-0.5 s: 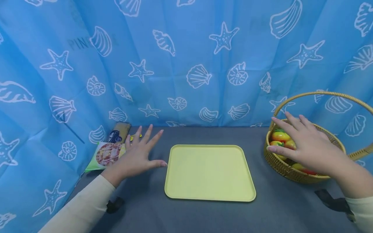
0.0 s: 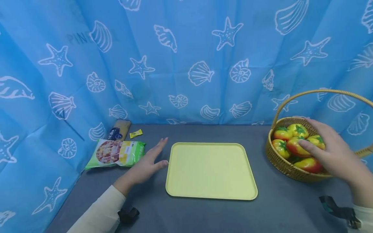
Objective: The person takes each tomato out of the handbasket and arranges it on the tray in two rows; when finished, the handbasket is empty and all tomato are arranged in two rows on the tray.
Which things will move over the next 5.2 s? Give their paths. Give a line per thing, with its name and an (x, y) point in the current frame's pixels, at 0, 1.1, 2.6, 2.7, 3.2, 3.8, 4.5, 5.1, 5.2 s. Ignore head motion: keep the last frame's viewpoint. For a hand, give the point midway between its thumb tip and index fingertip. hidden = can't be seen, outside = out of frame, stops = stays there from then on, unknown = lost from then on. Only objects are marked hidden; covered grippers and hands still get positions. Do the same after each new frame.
yellow-red tomato: (298, 147) (300, 146) (274, 143) (268, 144) (247, 152) (223, 163) (197, 148) (188, 144) (187, 144)
left hand: (171, 148) (174, 156) stops
right hand: (305, 128) (300, 142) (273, 142) (267, 144) (247, 153) (223, 164) (198, 151) (189, 144) (189, 145)

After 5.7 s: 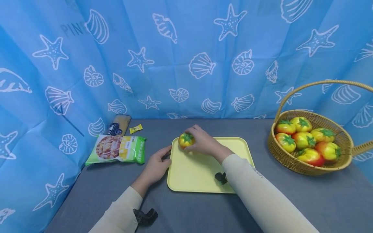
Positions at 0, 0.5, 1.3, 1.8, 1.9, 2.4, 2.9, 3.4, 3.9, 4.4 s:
right hand: (188, 141) (186, 140) (191, 138) (199, 138) (202, 138) (221, 142) (252, 134) (292, 123) (306, 123) (298, 125)

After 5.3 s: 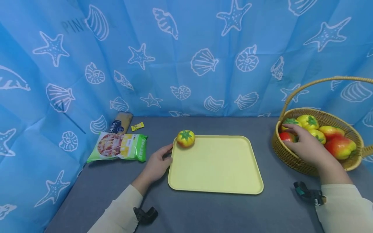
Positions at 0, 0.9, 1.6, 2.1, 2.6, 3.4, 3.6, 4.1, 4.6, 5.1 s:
yellow-red tomato: (288, 138) (290, 134) (288, 132) (284, 130) (269, 131) (239, 141) (232, 140) (219, 134) (210, 136) (205, 138)
right hand: (287, 132) (291, 125) (290, 125) (286, 123) (271, 126) (237, 140) (229, 139) (217, 133) (209, 136) (205, 139)

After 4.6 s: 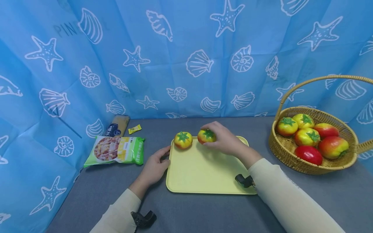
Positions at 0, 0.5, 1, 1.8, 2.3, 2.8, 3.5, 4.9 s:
right hand: (206, 137) (202, 140) (201, 139) (205, 138) (226, 134) (266, 127) (318, 119) (302, 142)

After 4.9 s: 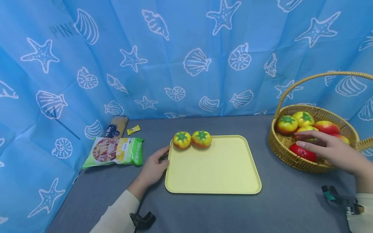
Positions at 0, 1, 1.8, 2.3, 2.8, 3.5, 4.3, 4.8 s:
yellow-red tomato: (304, 151) (304, 145) (305, 135) (303, 130) (293, 129) (265, 136) (237, 139) (228, 138)
right hand: (301, 140) (304, 139) (305, 129) (305, 127) (293, 125) (267, 135) (240, 139) (229, 138)

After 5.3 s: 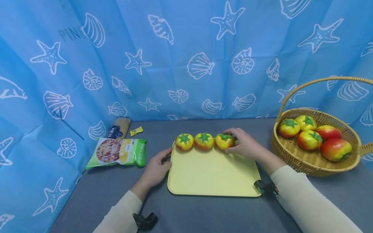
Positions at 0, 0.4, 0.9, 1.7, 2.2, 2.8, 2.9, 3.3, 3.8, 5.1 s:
yellow-red tomato: (309, 140) (309, 140) (309, 140) (309, 140) (309, 140) (309, 140) (309, 140) (309, 140) (305, 141) (297, 141)
right hand: (227, 142) (228, 140) (234, 135) (274, 124) (306, 118) (325, 118) (325, 118) (318, 120) (311, 123) (295, 137)

